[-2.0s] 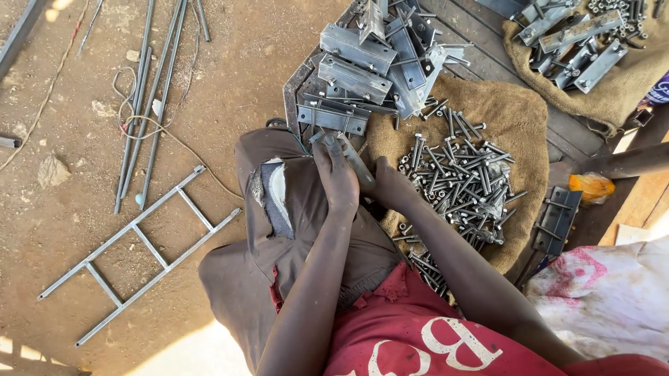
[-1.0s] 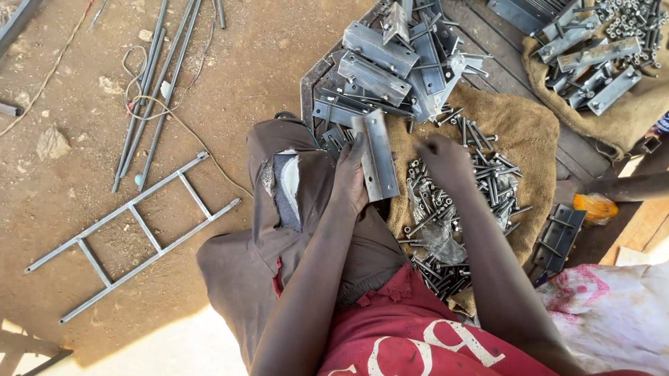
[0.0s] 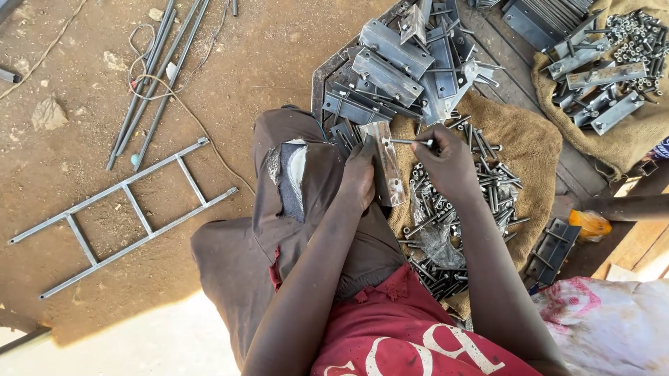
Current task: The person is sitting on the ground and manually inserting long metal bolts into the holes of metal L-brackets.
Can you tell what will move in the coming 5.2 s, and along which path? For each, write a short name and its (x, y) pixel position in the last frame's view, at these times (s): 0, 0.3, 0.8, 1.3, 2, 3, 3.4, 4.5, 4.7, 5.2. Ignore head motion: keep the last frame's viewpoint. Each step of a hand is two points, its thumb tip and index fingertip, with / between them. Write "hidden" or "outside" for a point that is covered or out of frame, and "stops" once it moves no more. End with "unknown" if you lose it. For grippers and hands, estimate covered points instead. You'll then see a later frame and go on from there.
long metal bolt: hidden hidden hidden hidden hidden hidden hidden (394, 185) (379, 180) (385, 188)
left hand: (372, 135)/(372, 140) (376, 132)/(365, 139) (378, 132)/(365, 139) (384, 129)/(368, 139) (377, 135)/(367, 147) (384, 133)/(365, 145) (386, 137)/(365, 147) (385, 135)/(363, 147) (376, 132)/(362, 144) (386, 139)/(370, 146)
right hand: (416, 145)/(415, 145) (409, 148)/(409, 146) (412, 149)/(413, 145) (416, 141)/(414, 139) (451, 138)/(458, 137) (448, 168)/(457, 167) (446, 173)/(450, 169) (385, 195)/(390, 169) (440, 151)/(437, 146) (388, 187)/(388, 183)

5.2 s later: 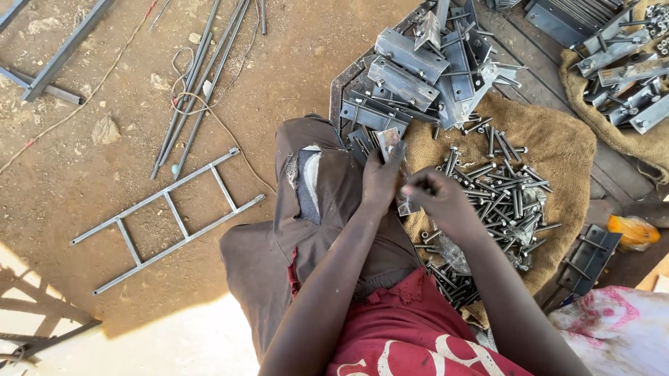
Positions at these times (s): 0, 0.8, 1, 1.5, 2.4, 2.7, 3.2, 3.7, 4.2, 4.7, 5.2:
long metal bolt: (406, 193) (413, 194) (414, 199) (412, 201) (413, 200) (413, 198) (413, 199) (412, 199) (411, 201) (411, 195) (412, 205)
small hex nut: hidden (433, 168) (438, 159) (431, 157) (436, 155) (435, 154) (432, 155) (432, 153) (428, 154) (424, 148) (427, 160)
left hand: (406, 144)/(391, 152) (382, 144)/(391, 148) (381, 145)/(401, 152) (384, 146)/(397, 152) (390, 141)/(400, 144) (398, 142)/(404, 148) (389, 144)/(399, 153) (388, 145)/(400, 147) (385, 149)/(397, 149) (374, 148)/(396, 150) (382, 151)/(398, 155)
right hand: (407, 191)/(407, 187) (442, 165)/(433, 157) (445, 156)/(435, 151) (430, 164)/(432, 152) (441, 147)/(432, 156) (431, 162)/(432, 149) (433, 158)/(430, 155) (438, 140)/(425, 167) (432, 144)/(426, 167) (435, 150)/(422, 135) (431, 148)/(421, 175)

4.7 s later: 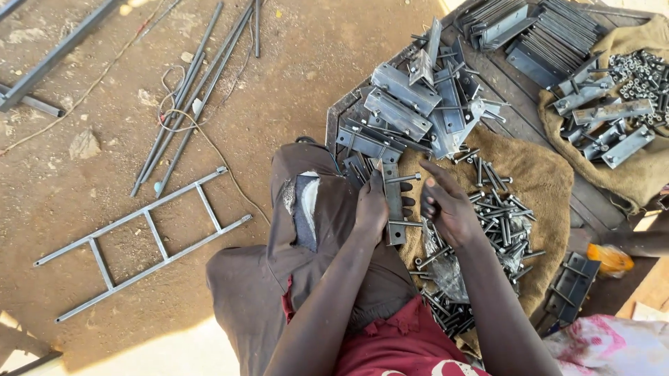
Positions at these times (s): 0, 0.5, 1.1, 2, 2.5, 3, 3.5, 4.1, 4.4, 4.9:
metal L-bracket: (393, 203) (394, 210) (392, 206) (403, 205) (407, 205) (411, 206) (411, 205) (408, 207) stops
long metal bolt: (402, 179) (406, 188) (404, 185) (412, 190) (412, 186) (414, 185) (413, 186) (411, 188) (414, 189) hidden
long metal bolt: (406, 222) (407, 232) (403, 227) (426, 205) (428, 195) (423, 192) (426, 190) (418, 193) (420, 197) (421, 203)
small hex nut: (418, 176) (422, 189) (421, 186) (423, 191) (419, 184) (419, 182) (419, 183) (417, 185) (418, 187) hidden
left hand: (370, 176)/(390, 178) (378, 179)/(392, 183) (390, 170)/(399, 174) (421, 200)/(415, 201) (421, 201)/(414, 201) (418, 200)/(414, 198) (415, 196)/(415, 199) (415, 199)/(410, 198) (417, 204)/(409, 198) (418, 211)/(411, 201)
right hand: (430, 179)/(416, 165) (426, 177)/(415, 203) (432, 181)/(420, 206) (422, 204)/(418, 213) (422, 197)/(421, 206) (443, 197)/(447, 189) (439, 193)/(432, 181) (427, 198)/(433, 196) (428, 200)/(430, 190) (429, 186)/(435, 210)

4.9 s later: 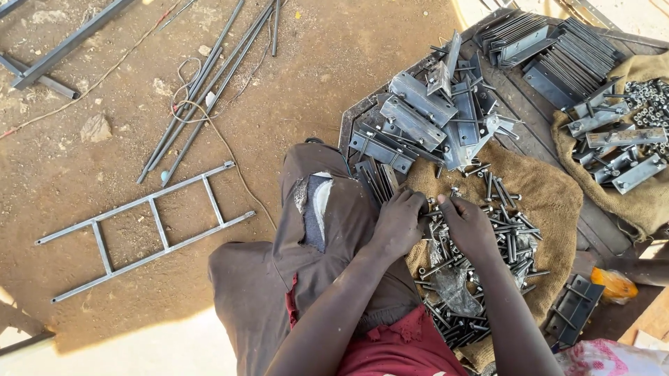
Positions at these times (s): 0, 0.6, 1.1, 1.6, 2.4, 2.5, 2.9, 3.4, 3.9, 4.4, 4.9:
metal L-bracket: (422, 221) (421, 218) (419, 218) (416, 217) (431, 216) (459, 198) (516, 144) (511, 158) (511, 161) (512, 164) (512, 167)
long metal bolt: hidden hidden hidden (422, 191) (471, 149) (477, 144) (502, 123) (500, 129) (496, 140) stops
long metal bolt: (432, 214) (430, 211) (428, 208) (435, 209) (477, 165) (482, 159) (502, 139) (509, 131) hidden hidden hidden
small stack of nested L-brackets: (526, 46) (526, 46) (526, 46) (526, 46) (526, 46) (526, 46) (526, 46) (526, 46) (518, 49) (508, 52) (530, 54)
left hand: (428, 222)/(422, 211) (428, 218)/(421, 210) (426, 216)/(419, 209) (425, 216)/(418, 210) (378, 183)/(390, 193) (381, 184)/(392, 195) (390, 188)/(397, 197) (416, 199)/(416, 203) (413, 216)/(414, 222) (404, 216)/(411, 222) (412, 195)/(416, 203)
right hand: (442, 199)/(445, 223) (450, 207)/(448, 182) (456, 206)/(459, 177) (449, 207)/(414, 220) (435, 217)/(438, 203) (466, 196)/(476, 187) (498, 166)/(498, 159) (515, 150)/(516, 146) (502, 67)/(498, 86) (477, 77)/(496, 88) (519, 103)/(521, 103)

